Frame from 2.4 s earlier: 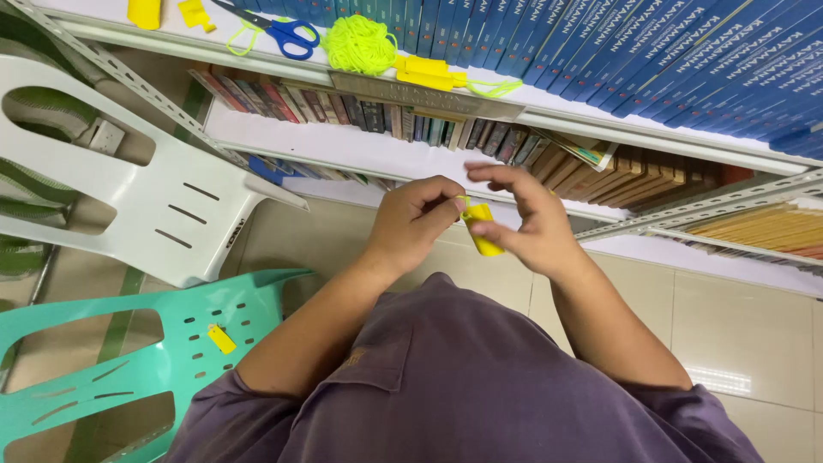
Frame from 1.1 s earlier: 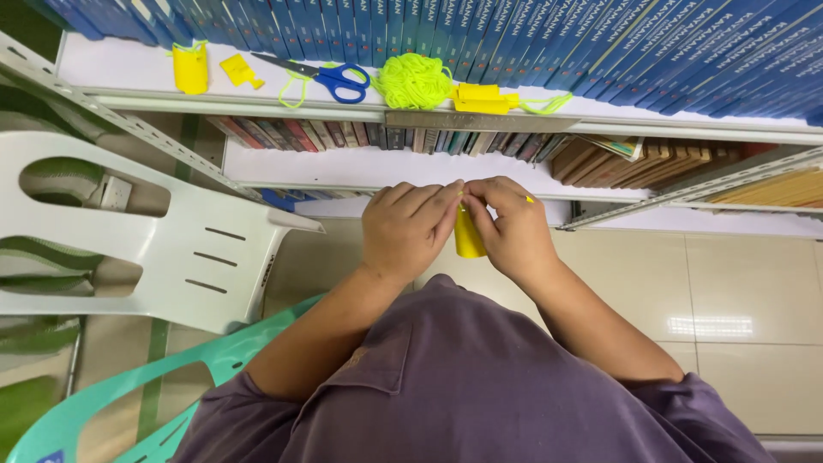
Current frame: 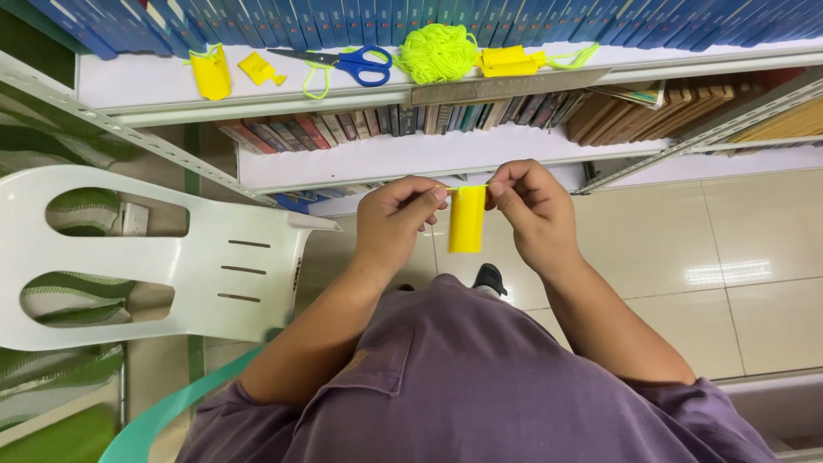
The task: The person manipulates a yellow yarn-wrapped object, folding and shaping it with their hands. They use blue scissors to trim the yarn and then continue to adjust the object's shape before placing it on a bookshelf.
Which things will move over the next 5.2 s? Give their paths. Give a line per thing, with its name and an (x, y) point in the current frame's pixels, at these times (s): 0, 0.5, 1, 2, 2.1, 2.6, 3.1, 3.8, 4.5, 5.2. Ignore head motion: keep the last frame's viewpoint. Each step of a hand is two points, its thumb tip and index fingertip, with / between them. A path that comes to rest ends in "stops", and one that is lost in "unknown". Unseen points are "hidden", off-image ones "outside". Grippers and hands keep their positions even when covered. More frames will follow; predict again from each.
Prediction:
yellow tag with yarn tie: (467, 219) (464, 216) (466, 222) (454, 173) (447, 181) (469, 199) (475, 243) (479, 226) (472, 208) (473, 225)
left hand: (440, 193)/(444, 192) (445, 205)/(449, 194) (454, 205)/(461, 196) (467, 213)/(478, 211) (470, 217)/(476, 210) (463, 212)/(458, 213) (463, 209)/(455, 212) (460, 209)/(466, 200) (462, 213)/(461, 203) (457, 214)/(456, 206)
right hand: (496, 189)/(496, 184) (492, 192)/(493, 188) (504, 186)/(507, 183) (475, 202)/(480, 194) (480, 201)/(483, 192) (477, 213)/(479, 200) (473, 207)/(476, 196) (487, 207)/(486, 196) (505, 182)/(496, 172) (497, 193)/(500, 187)

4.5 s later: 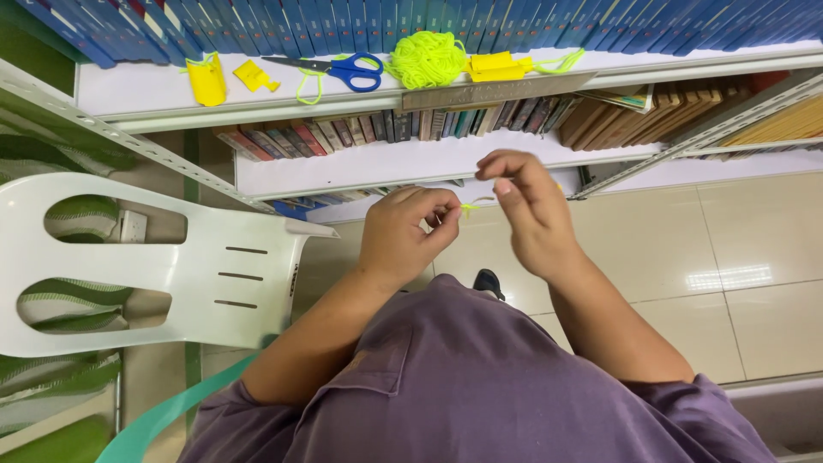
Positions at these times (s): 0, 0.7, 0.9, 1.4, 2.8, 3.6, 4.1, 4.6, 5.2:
yellow tag with yarn tie: (464, 210) (465, 227) (463, 211) (455, 208) (231, 71) (190, 80) stops
yellow tag with punched hole: hidden hidden hidden hidden hidden hidden (479, 90) (474, 87) (482, 148)
left hand: (456, 215)/(455, 205) (452, 216)/(450, 208) (449, 215)/(448, 205) (458, 237)/(433, 162) (284, 233)/(249, 206) (471, 189)/(467, 152) (523, 184)/(521, 154) (497, 191)/(485, 167) (472, 144)/(465, 137)
right hand: (498, 184)/(489, 174) (490, 195)/(493, 189) (494, 189)/(497, 186) (485, 185)/(483, 183) (260, 56)/(279, 42) (513, 117)/(516, 115) (493, 114)/(491, 87) (499, 88)/(497, 81) (559, 82)/(561, 78)

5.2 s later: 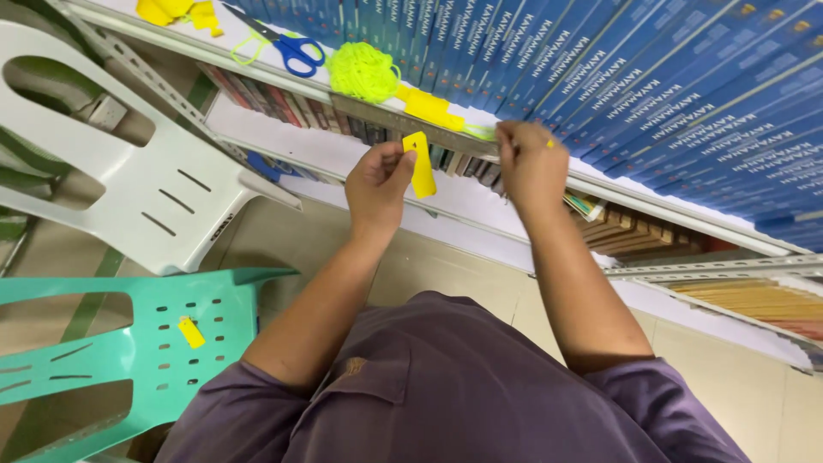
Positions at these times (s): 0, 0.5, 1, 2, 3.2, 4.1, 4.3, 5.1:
yellow tag with punched hole: (419, 165) (422, 181) (419, 171) (337, 148) (322, 149) (316, 174) (319, 170) (322, 165)
short neon yarn strand: hidden (469, 118) (484, 87) (335, 135) (318, 153) (324, 157) (326, 157) (335, 166)
left hand: (410, 156)/(408, 149) (415, 172)/(412, 166) (411, 163)/(409, 160) (332, 144)/(324, 141) (311, 157)/(299, 149) (308, 164)/(310, 157) (316, 163)/(313, 151) (322, 165)/(323, 161)
right hand: (501, 131)/(503, 128) (481, 113)/(480, 111) (488, 103)/(499, 98) (345, 146)/(351, 141) (326, 166)/(336, 138) (332, 165)/(335, 149) (335, 166)/(334, 148) (348, 170)/(344, 158)

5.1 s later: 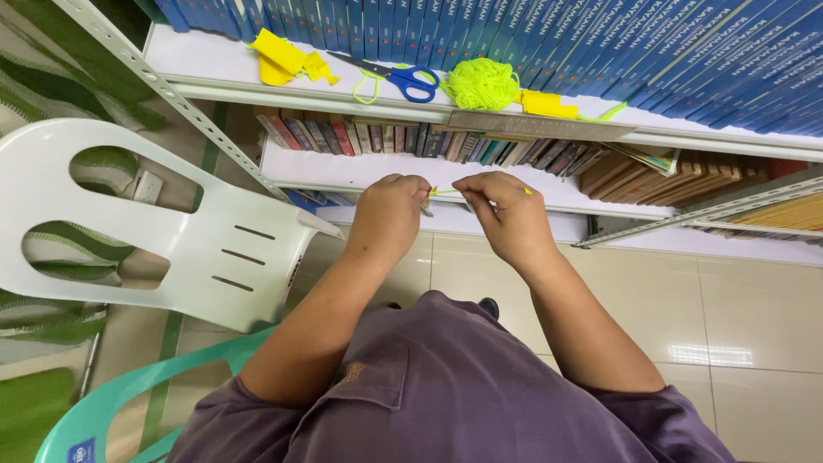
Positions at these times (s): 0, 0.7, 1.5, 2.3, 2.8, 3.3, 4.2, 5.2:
yellow tag with punched hole: (431, 194) (438, 212) hidden (538, 191) (574, 211) (602, 240) (596, 249) (599, 232)
short neon yarn strand: (445, 193) (437, 203) hidden hidden hidden (596, 217) stops
left hand: (426, 192)/(425, 188) (431, 190)/(427, 214) (479, 204)/(488, 212) (557, 223)/(549, 213) (590, 243)/(587, 236) (594, 227)/(590, 224) (584, 215)/(584, 214) (578, 220)/(581, 217)
right hand: (466, 195)/(461, 184) (458, 210)/(448, 203) (497, 225)/(501, 212) (566, 224)/(567, 212) (595, 227)/(597, 218) (608, 225)/(610, 212) (606, 222)/(606, 213) (609, 224)/(614, 211)

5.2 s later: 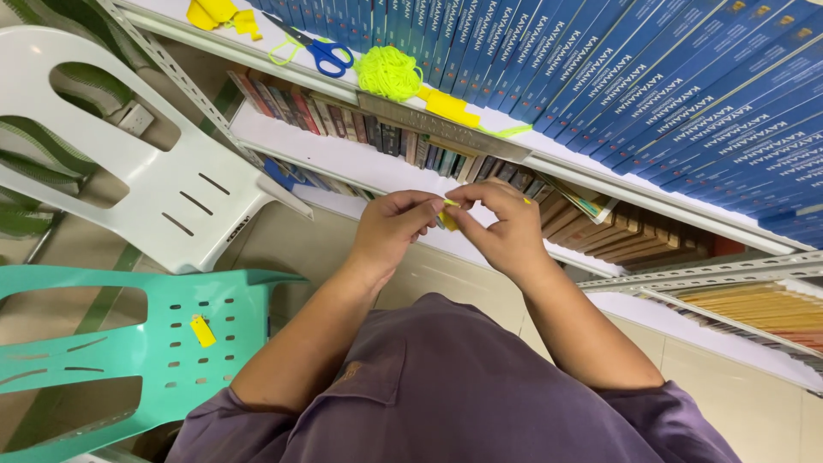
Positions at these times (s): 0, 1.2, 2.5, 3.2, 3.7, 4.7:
yellow tag with punched hole: (447, 219) (437, 237) (428, 247) (330, 205) (267, 166) (259, 141)
short neon yarn strand: (450, 202) hidden hidden hidden (330, 168) (342, 149)
left hand: (435, 205)/(444, 206) (436, 210)/(446, 213) (436, 213)/(433, 207) (358, 183)/(371, 181) (312, 171)/(319, 171) (318, 178)/(311, 174)
right hand: (450, 209)/(454, 196) (457, 214)/(459, 207) (449, 212)/(451, 207) (375, 189)/(359, 177) (345, 151)/(346, 148) (341, 162)/(341, 168)

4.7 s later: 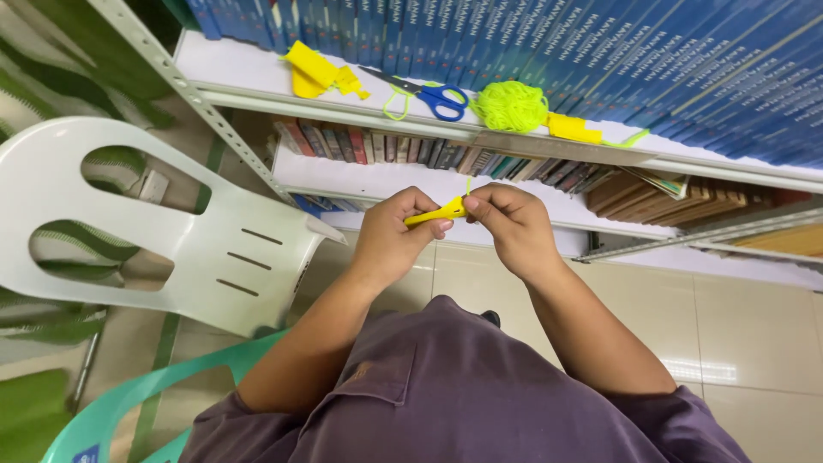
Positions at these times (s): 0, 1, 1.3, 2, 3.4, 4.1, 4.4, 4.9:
yellow tag with punched hole: (437, 212) (392, 160) (373, 95) (331, 63) stops
yellow tag strip: (571, 129) (571, 129) (571, 129) (571, 129) (560, 134) (569, 110) (570, 110) (591, 144)
short neon yarn strand: (468, 189) (402, 141) hidden hidden hidden hidden hidden hidden
bunch of cut neon yarn strands: (634, 138) (634, 138) (634, 138) (634, 138) (607, 151) (623, 140) (621, 149) (606, 154)
left hand: (448, 223)/(437, 220) (403, 173)/(403, 172) (385, 188)/(388, 180) (377, 132)/(372, 112) (542, 145)/(538, 143) (534, 118)/(528, 95) (538, 120)/(528, 90) (556, 154)/(560, 142)
right hand: (470, 203)/(465, 208) (411, 162)/(409, 156) (390, 87)/(393, 92) (414, 96)/(408, 98) (602, 151)/(606, 145) (608, 143)/(609, 139) (609, 142)/(613, 137) (602, 144)/(602, 137)

